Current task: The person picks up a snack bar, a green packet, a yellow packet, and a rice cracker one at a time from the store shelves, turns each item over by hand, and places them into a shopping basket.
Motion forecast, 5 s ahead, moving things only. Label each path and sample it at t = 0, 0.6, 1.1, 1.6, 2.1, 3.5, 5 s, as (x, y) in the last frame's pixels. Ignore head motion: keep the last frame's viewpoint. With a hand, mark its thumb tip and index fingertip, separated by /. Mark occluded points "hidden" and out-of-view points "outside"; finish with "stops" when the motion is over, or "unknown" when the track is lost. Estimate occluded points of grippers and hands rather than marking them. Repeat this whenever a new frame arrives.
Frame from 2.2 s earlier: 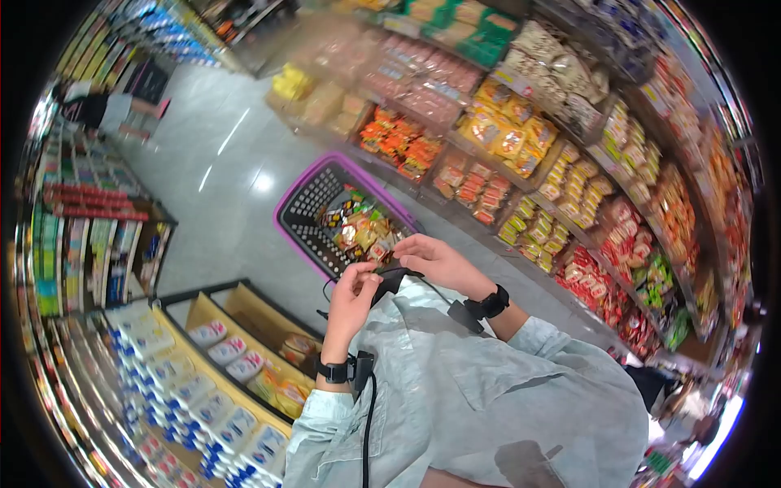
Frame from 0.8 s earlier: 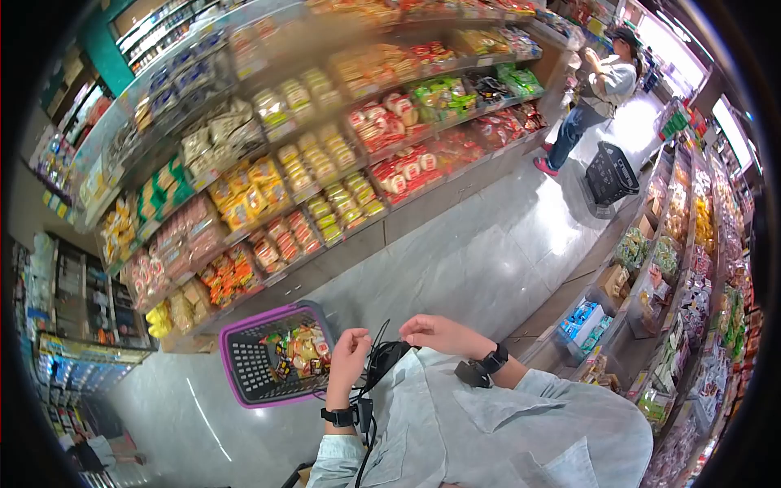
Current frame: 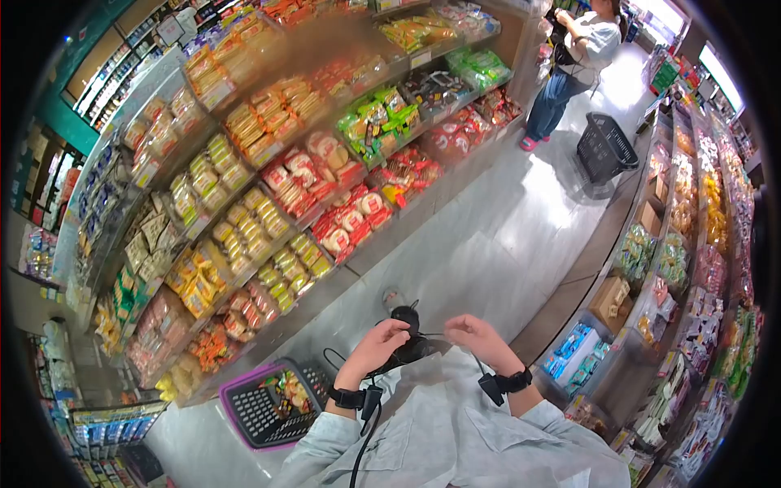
golden-orange wrapped snack bar: hidden hidden hidden (308, 101) (314, 103) (470, 276) (289, 459)
left hand: (406, 335)/(408, 327) (356, 224)/(359, 223) (310, 119)/(304, 119) (309, 115)/(296, 118) (307, 126)/(296, 122) (457, 293)/(449, 293) (301, 471)/(305, 470)
right hand: (453, 332)/(448, 327) (393, 206)/(392, 205) (335, 102)/(328, 98) (324, 100)/(320, 94) (337, 100)/(330, 94) (489, 259)/(484, 257) (278, 452)/(271, 445)

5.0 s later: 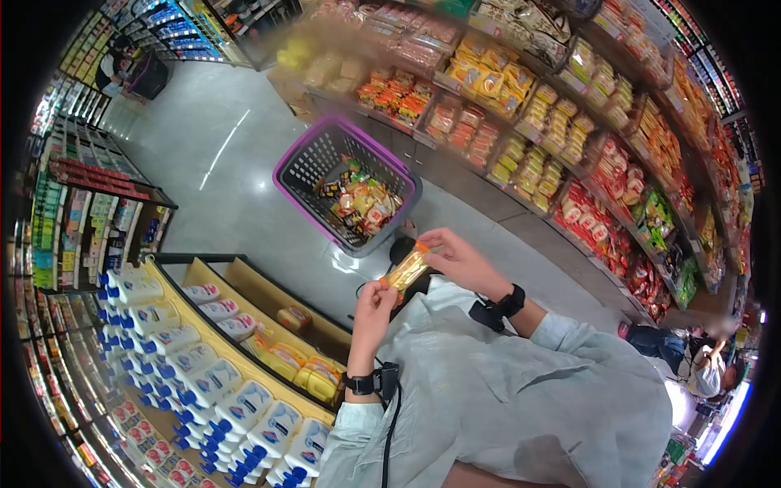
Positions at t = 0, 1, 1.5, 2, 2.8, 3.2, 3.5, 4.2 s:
left hand: (392, 288)/(390, 289) (367, 188)/(366, 184) (348, 280)/(352, 276) (391, 316)/(395, 312) (559, 353)/(557, 347) (611, 308)/(607, 305) (640, 271)/(637, 268) (655, 228)/(650, 214)
right hand: (426, 256)/(422, 240) (387, 164)/(385, 158) (375, 277)/(376, 264) (437, 334)/(436, 319) (574, 364)/(572, 356) (604, 344)/(601, 338) (632, 314)/(630, 309) (671, 260)/(668, 257)

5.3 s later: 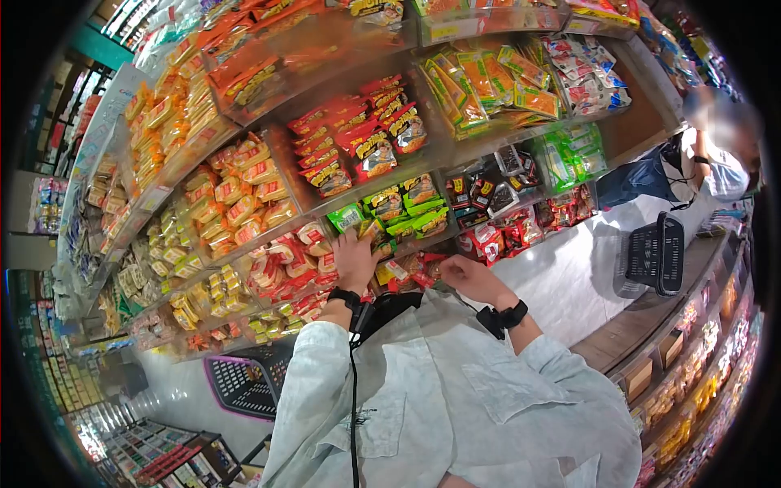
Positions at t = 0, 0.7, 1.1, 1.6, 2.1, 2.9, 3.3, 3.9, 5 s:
green snack packet with orange picture: hidden (389, 382) (413, 409) (435, 433) (355, 474) (275, 476) (209, 447) hidden hidden
dark brown striped snack packet: hidden (366, 372) (384, 406) (403, 434) (332, 472) (273, 486) (226, 470) (194, 444) hidden
black packet with red and yellow label: hidden hidden hidden hidden hidden (286, 487) (232, 467) (208, 448) hidden
yellow-orange snack packet: hidden (360, 354) (376, 390) (394, 423) (322, 463) (272, 484) (226, 470) (201, 444) (205, 447)
left hand: (377, 253)/(368, 237) (384, 388)/(379, 372) (398, 411)/(392, 397) (415, 436)/(411, 427) (339, 474)/(342, 464) (276, 485)/(277, 480) (228, 470)/(231, 466) (208, 451)/(210, 447) (204, 448)/(204, 441)
right hand: (444, 275)/(445, 268) (383, 380)/(388, 352) (408, 409)/(399, 390) (430, 430)/(424, 419) (349, 467)/(347, 461) (266, 474)/(267, 466) (217, 454)/(219, 445) (196, 444)/(195, 436) (208, 454)/(207, 446)

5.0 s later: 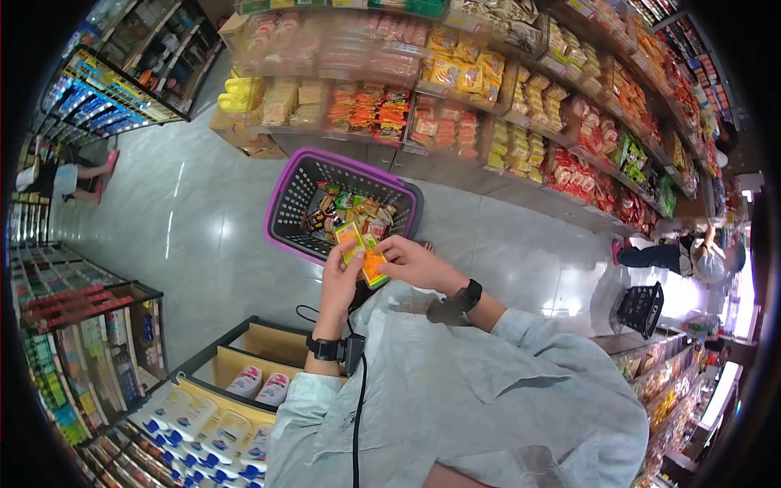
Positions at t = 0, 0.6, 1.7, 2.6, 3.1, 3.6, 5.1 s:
long green and white packet: (620, 150) (620, 150) (620, 150) (620, 150) (620, 150) (610, 151) (616, 224)
left hand: (361, 255)/(357, 242) (419, 247)/(412, 239) (465, 278)/(463, 281) (617, 257)/(613, 250) (635, 172)/(624, 154) (627, 169)/(623, 163) (646, 265)/(642, 254)
right hand: (381, 269)/(377, 253) (450, 240)/(439, 230) (570, 303)/(564, 296) (625, 297)/(621, 293) (657, 259)/(654, 256) (670, 225)/(667, 222) (656, 242)/(649, 240)

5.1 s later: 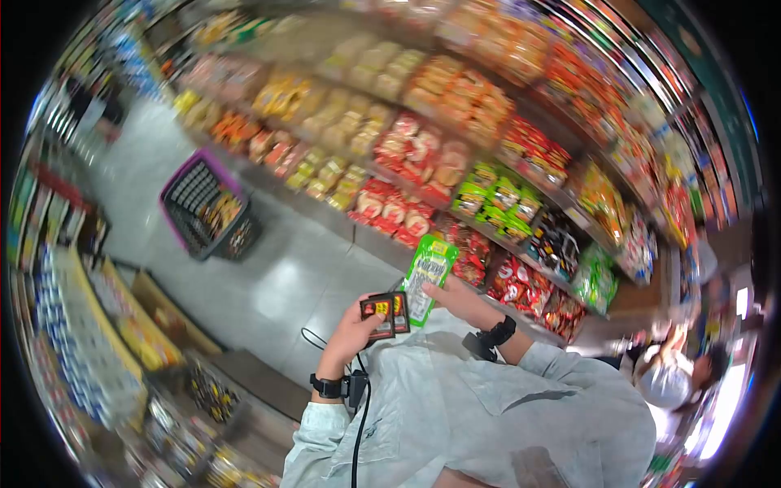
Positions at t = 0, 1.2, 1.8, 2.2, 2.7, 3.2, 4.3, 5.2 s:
long green and white packet: (428, 276) (215, 309) (197, 244) (190, 211) (190, 211) (190, 211) hidden hidden
black packet with red and yellow label: (384, 315) (167, 311) (116, 239) (123, 222) (125, 213) (121, 194) (136, 174) hidden
left hand: (383, 315)/(387, 297) (163, 309)/(165, 302) (114, 237)/(120, 225) (121, 217)/(128, 209) (127, 207)/(130, 205) (122, 188)/(126, 186) (132, 194)/(142, 189) (172, 285)/(180, 287)
right hand: (424, 285)/(415, 282) (154, 283)/(159, 287) (124, 207)/(138, 193) (128, 221)/(132, 218) (139, 210)/(143, 210) (132, 190)/(140, 183) (125, 211)/(131, 209) (197, 332)/(204, 328)

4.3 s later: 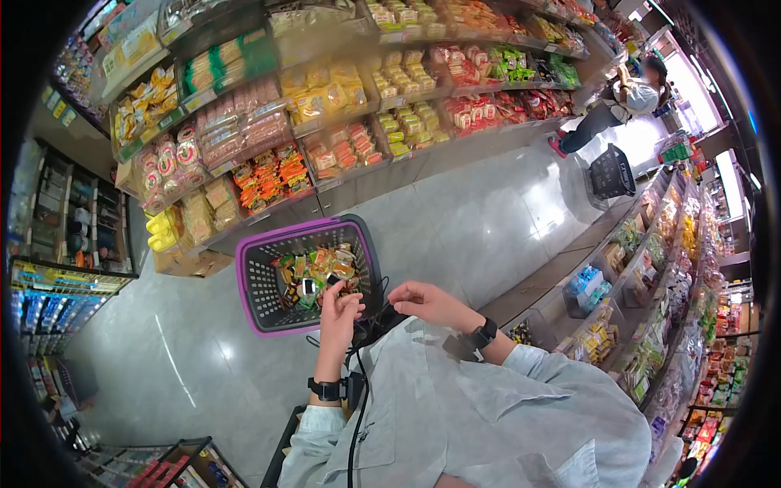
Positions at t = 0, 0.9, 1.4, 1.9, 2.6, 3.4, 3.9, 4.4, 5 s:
left hand: (353, 299)/(345, 284) (527, 252)/(524, 249) (540, 212)/(536, 212) (534, 135)/(532, 137) (550, 123)/(546, 125) (553, 110)/(548, 110) (530, 99)/(525, 101) (535, 73)/(529, 74) (533, 77)/(522, 75)
right hand: (398, 306)/(391, 300) (556, 252)/(550, 249) (572, 228)/(567, 227) (580, 174)/(576, 173) (584, 143)/(579, 143) (581, 119)/(576, 120) (567, 98)/(563, 99) (553, 76)/(547, 75) (538, 75)/(529, 74)

